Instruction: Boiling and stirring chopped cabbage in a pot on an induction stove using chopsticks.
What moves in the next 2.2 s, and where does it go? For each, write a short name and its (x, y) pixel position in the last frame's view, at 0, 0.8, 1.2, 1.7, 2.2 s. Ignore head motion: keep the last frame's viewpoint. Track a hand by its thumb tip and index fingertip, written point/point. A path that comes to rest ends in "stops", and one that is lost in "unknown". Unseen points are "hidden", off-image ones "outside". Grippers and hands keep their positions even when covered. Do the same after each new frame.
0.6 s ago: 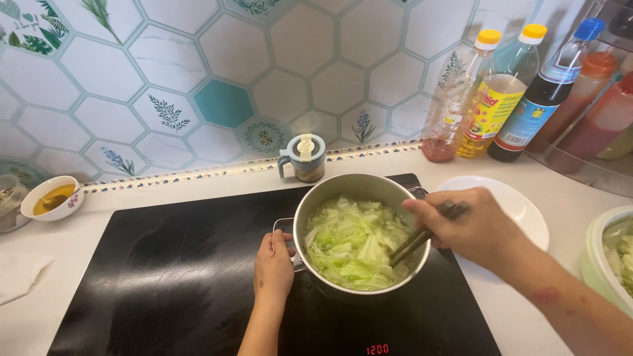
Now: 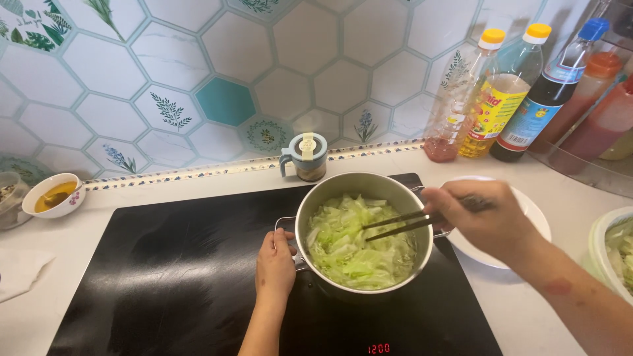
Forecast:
pair of dark chopsticks: (423, 218) (381, 229) (404, 219) (429, 236) (410, 227)
right hand: (436, 193)/(430, 205) (386, 233)/(385, 226) (403, 218)/(414, 217) (437, 210)/(434, 218) (418, 211)/(414, 218)

